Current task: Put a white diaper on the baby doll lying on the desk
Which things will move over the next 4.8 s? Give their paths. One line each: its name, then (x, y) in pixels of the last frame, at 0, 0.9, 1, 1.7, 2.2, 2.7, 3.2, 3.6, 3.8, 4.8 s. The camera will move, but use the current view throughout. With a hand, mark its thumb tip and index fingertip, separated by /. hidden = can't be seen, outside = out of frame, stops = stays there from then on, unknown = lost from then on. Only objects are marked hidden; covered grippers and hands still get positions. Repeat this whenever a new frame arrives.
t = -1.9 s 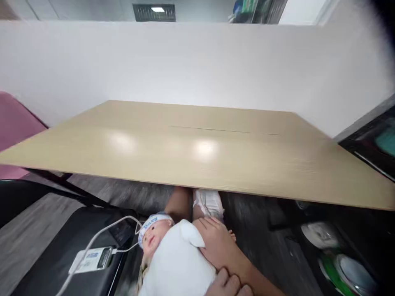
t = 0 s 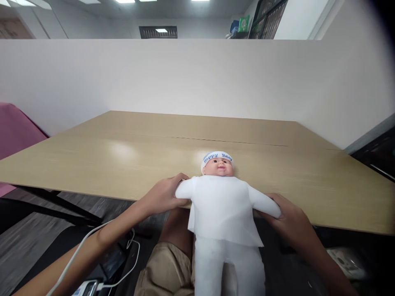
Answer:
baby doll in white clothes: (223, 226) (219, 181) (219, 180) (218, 156) stops
left hand: (189, 199)/(188, 183) (193, 169)/(181, 163) (193, 169)/(182, 162) (184, 153)/(181, 144) (176, 154)/(177, 147) (175, 154)/(175, 149) (175, 154)/(174, 149) stops
right hand: (258, 206)/(260, 201) (244, 176)/(250, 177) (245, 176)/(250, 175) (249, 161)/(254, 154) (252, 162)/(256, 154) (253, 162)/(257, 153) (253, 162)/(257, 155) (256, 163)/(261, 155) (259, 165)/(263, 158) (260, 165)/(263, 161)

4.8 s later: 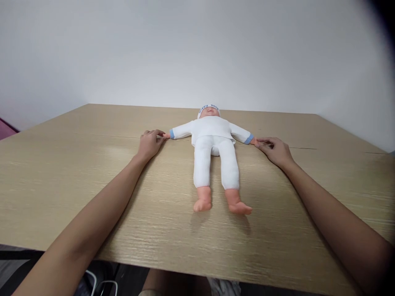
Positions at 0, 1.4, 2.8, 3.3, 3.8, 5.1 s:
left hand: (165, 137)/(164, 136) (154, 128)/(159, 135) outside outside unknown
right hand: (256, 143)/(257, 141) (304, 133)/(279, 130) outside outside unknown

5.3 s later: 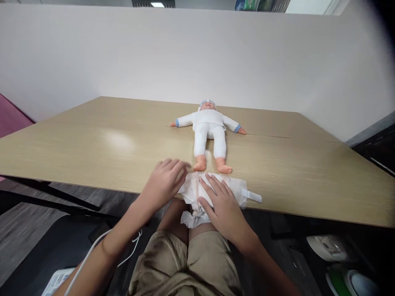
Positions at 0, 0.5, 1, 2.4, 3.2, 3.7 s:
baby doll in white clothes: (209, 125) (209, 126) (205, 111) (205, 106) (205, 119) (205, 117)
white diaper: (201, 201) (206, 208) (210, 198) (205, 148) stops
left hand: (185, 173)/(188, 170) (207, 161)/(223, 163) (227, 133)/(231, 124) (220, 133)/(225, 120) (182, 154)/(200, 146) (186, 149)/(200, 148)
right hand: (201, 198)/(199, 180) (207, 199)/(201, 180) (204, 177)/(198, 164) (214, 132)/(215, 120) (231, 153)/(221, 154) (232, 150)/(222, 150)

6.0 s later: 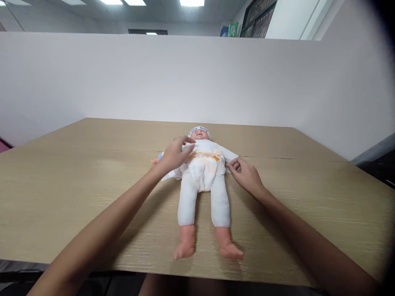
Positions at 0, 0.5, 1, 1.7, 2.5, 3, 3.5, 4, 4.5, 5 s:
white diaper: (203, 171) (204, 181) (204, 179) (204, 174) (199, 179) (202, 177) (201, 174) (202, 173) (200, 170) (201, 170)
left hand: (195, 145)/(195, 144) (222, 165)/(218, 159) (221, 166)/(216, 155) (209, 155)/(206, 142) (174, 172)/(165, 177) (193, 149)/(189, 161) (186, 153)/(183, 153) (199, 196)/(193, 200) (199, 188)/(191, 192) (194, 188)/(194, 187)
right hand: (228, 165)/(231, 167) (226, 170)/(235, 177) (214, 152)/(223, 160) (219, 169)/(215, 155) (188, 161)/(196, 161) (188, 158)/(200, 162) (201, 153)/(204, 154) (212, 202)/(213, 203) (206, 188)/(210, 194) (206, 192)/(205, 189)

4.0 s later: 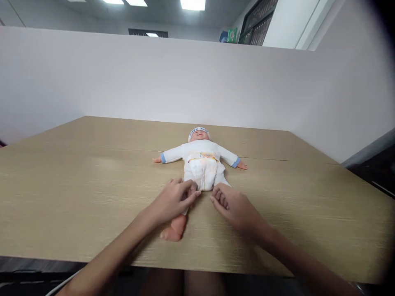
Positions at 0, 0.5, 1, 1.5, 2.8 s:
left hand: (202, 194)/(195, 198) (201, 188)/(193, 191) (196, 187)/(196, 186) (196, 188)/(194, 189) (198, 179)/(199, 177)
right hand: (214, 200)/(214, 201) (207, 187)/(211, 193) (207, 191)/(206, 188) (206, 192)/(206, 190) (211, 178)/(216, 188)

